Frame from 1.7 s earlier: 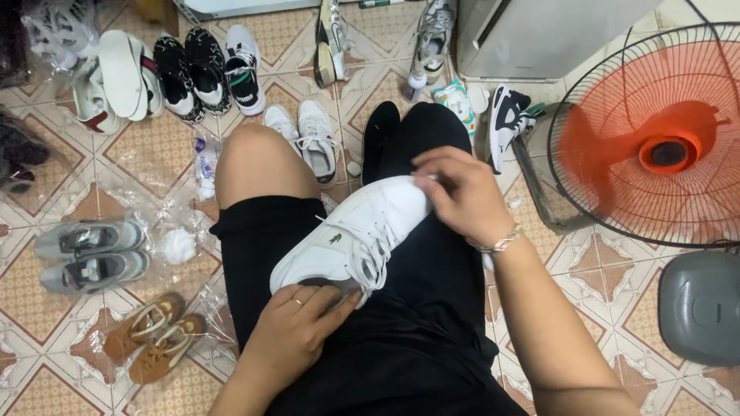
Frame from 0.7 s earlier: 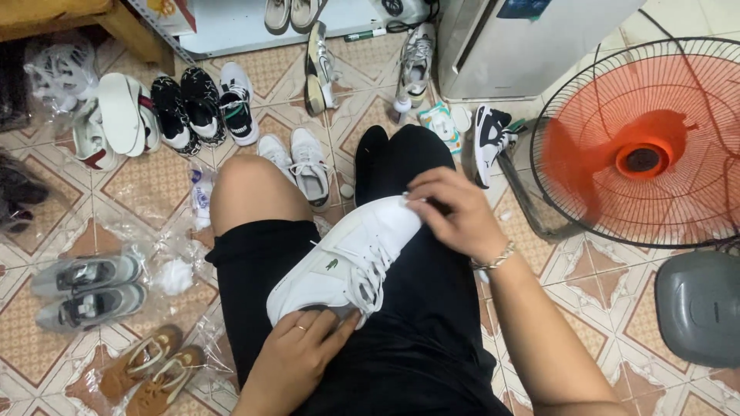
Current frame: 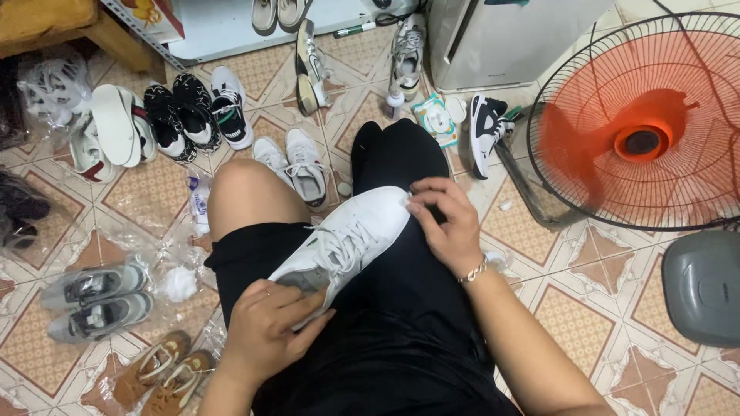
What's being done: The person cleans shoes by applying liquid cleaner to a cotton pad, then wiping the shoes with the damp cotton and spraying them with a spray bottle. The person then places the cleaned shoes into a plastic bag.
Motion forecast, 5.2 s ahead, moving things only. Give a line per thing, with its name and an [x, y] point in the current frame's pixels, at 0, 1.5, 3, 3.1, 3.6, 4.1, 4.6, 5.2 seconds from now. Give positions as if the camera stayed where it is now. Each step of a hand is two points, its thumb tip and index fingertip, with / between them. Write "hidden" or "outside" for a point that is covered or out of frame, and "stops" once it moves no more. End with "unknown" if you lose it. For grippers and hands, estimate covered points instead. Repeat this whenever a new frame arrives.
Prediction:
white sneaker with green crocodile logo: [339, 245] [340, 246] [344, 271] [339, 265] [298, 237] [333, 260] [334, 269] [334, 262]
small white cotton pad: [408, 200] [395, 215] [438, 175] [474, 181] [414, 237] [345, 242] [338, 282] [348, 289]
left hand: [328, 315]/[326, 293] [331, 323]/[330, 301] [350, 351]/[330, 326] [346, 338]/[336, 312] [261, 232]/[234, 203] [315, 224]/[324, 193] [316, 230]/[335, 205] [316, 222]/[331, 200]
right hand: [411, 209]/[413, 204] [410, 214]/[414, 210] [439, 180]/[436, 179] [458, 183]/[461, 181] [423, 241]/[426, 234] [357, 246]/[351, 233] [346, 281]/[339, 276] [356, 288]/[356, 285]

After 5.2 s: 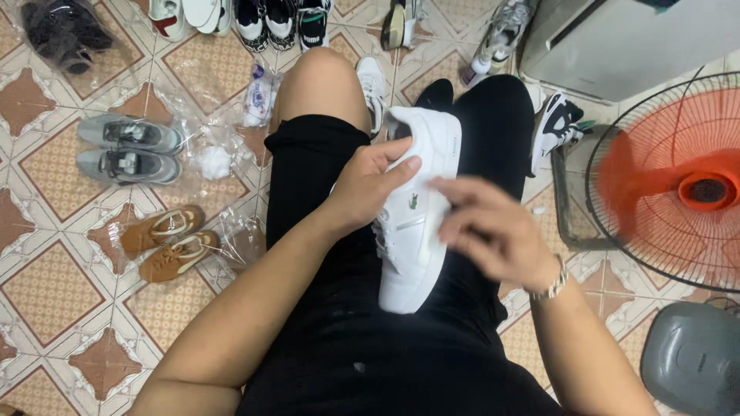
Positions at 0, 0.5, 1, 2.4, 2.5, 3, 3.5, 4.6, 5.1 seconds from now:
white sneaker with green crocodile logo: [417, 208] [422, 214] [415, 219] [466, 219] [474, 214] [472, 196] [480, 197] stops
small white cotton pad: [437, 236] [448, 222] [427, 267] [516, 193] [529, 186] [516, 185] [509, 212] [510, 209] [482, 235]
left hand: [418, 162]/[435, 147] [424, 163]/[440, 157] [416, 165]/[430, 161] [479, 187]/[483, 148] [463, 233]/[455, 148] [436, 260]/[443, 207] [444, 264]/[460, 214] [446, 267]/[455, 214] [446, 268]/[452, 213]
right hand: [445, 238]/[447, 235] [446, 234]/[447, 232] [434, 260]/[439, 262] [518, 196]/[524, 190] [530, 190]/[536, 185] [519, 192]/[528, 183] [513, 213]/[515, 209] [503, 215]/[511, 210] [486, 235]/[491, 230]

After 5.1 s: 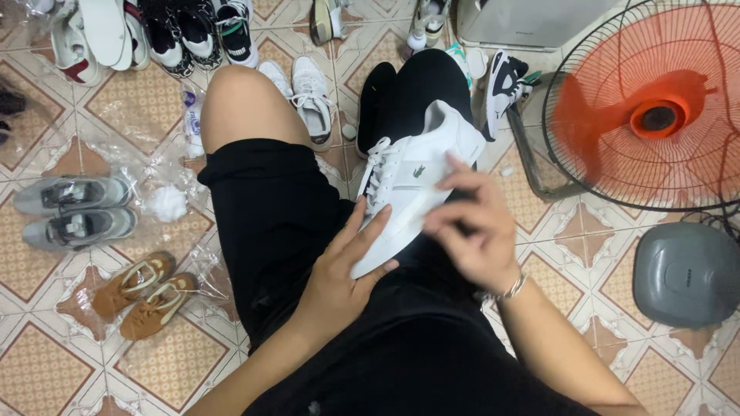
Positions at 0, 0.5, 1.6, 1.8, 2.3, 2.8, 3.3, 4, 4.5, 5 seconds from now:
small white cotton pad: [424, 224] [439, 206] [404, 246] [440, 205] [412, 240] [530, 162] [538, 168] [452, 185] [449, 190] [451, 205]
left hand: [396, 265]/[389, 210] [396, 265]/[391, 213] [395, 267]/[389, 213] [398, 271]/[392, 217] [395, 267]/[389, 214] [387, 270]/[383, 214] [381, 270]/[377, 214] [386, 267]/[386, 218] [389, 270]/[390, 221] [393, 265]/[366, 209]
right hand: [429, 222]/[432, 218] [438, 216]/[442, 210] [419, 242]/[423, 239] [438, 215]/[442, 211] [425, 236]/[430, 230] [541, 165]/[532, 159] [549, 171]/[535, 162] [460, 184]/[461, 179] [457, 188]/[457, 183] [453, 208]/[455, 204]

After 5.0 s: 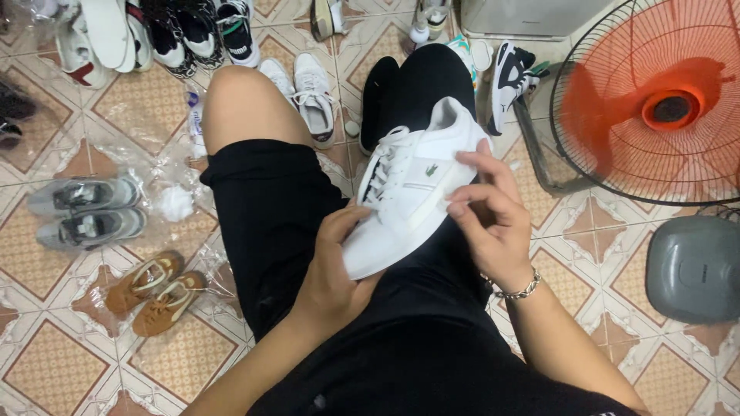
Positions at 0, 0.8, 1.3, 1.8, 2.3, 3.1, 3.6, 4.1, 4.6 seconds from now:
white sneaker with green crocodile logo: [415, 187] [422, 198] [465, 181] [480, 180] [480, 175] [497, 170] [497, 166] [499, 160] [513, 159]
small white cotton pad: [446, 205] [470, 198] [506, 229] [543, 229] [515, 269] [536, 244] [606, 214] [556, 229] [607, 208]
left hand: [389, 264]/[360, 209] [424, 282]/[372, 263] [501, 232]/[462, 209] [521, 241]/[496, 233] [539, 250]/[520, 231] [565, 243]/[555, 202] [565, 229]/[553, 178] [580, 224]/[545, 160] [519, 185]/[508, 163]
right hand: [449, 207]/[451, 203] [470, 203]/[469, 197] [507, 236]/[512, 227] [549, 234]/[546, 231] [535, 257]/[537, 249] [561, 247]/[568, 237] [616, 217]/[619, 217] [577, 224]/[584, 219] [611, 204]/[624, 204]

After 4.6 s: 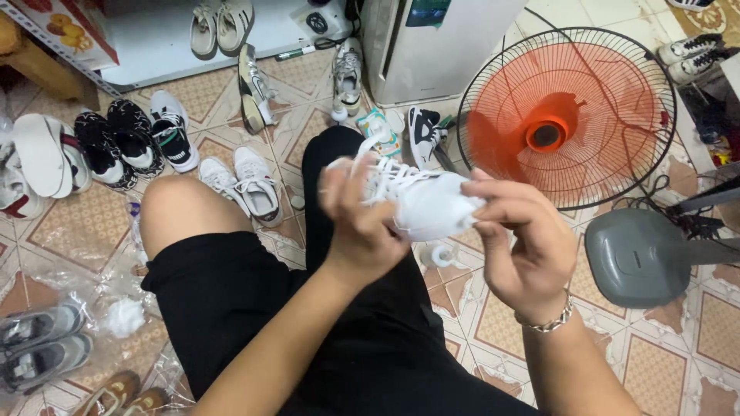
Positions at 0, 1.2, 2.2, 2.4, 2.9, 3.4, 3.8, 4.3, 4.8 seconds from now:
white sneaker with green crocodile logo: [400, 195] [276, 265] [277, 267] [278, 269] [279, 269] [280, 269] [277, 264] stops
small white cotton pad: [469, 221] [358, 231] [359, 234] [326, 245] [328, 258] [345, 267] [354, 240] [330, 254] [361, 219]
left hand: [418, 215]/[388, 201] [283, 283]/[275, 219] [290, 288]/[280, 224] [292, 281]/[283, 224] [289, 270]/[286, 227] [295, 280]/[288, 227] [296, 278]/[283, 224] [295, 278]/[279, 223] [305, 279]/[277, 220]
right hand: [472, 217]/[479, 215] [362, 231]/[359, 230] [361, 232]/[360, 232] [331, 245]/[333, 242] [336, 257]/[335, 254] [352, 263]/[351, 259] [357, 238]/[357, 236] [340, 249]/[340, 245] [362, 225]/[361, 224]

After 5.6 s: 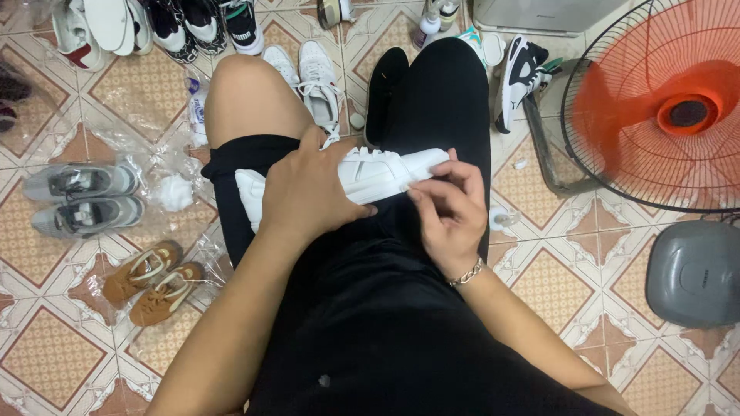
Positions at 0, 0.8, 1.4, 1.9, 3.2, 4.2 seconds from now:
white sneaker with green crocodile logo: [343, 184] [342, 180] [339, 182] [338, 183] [343, 194] [366, 201]
small white cotton pad: [409, 187] [445, 160] [437, 165] [445, 164] [463, 158] [434, 167]
left hand: [371, 215]/[357, 146] [371, 213]/[355, 146] [364, 212]/[349, 141] [366, 205]/[350, 146] [323, 240]/[284, 189] [377, 243]/[325, 197]
right hand: [424, 183]/[427, 183] [445, 165]/[446, 163] [438, 167]/[440, 166] [442, 167]/[442, 166] [461, 163]/[466, 159] [429, 172]/[433, 170]

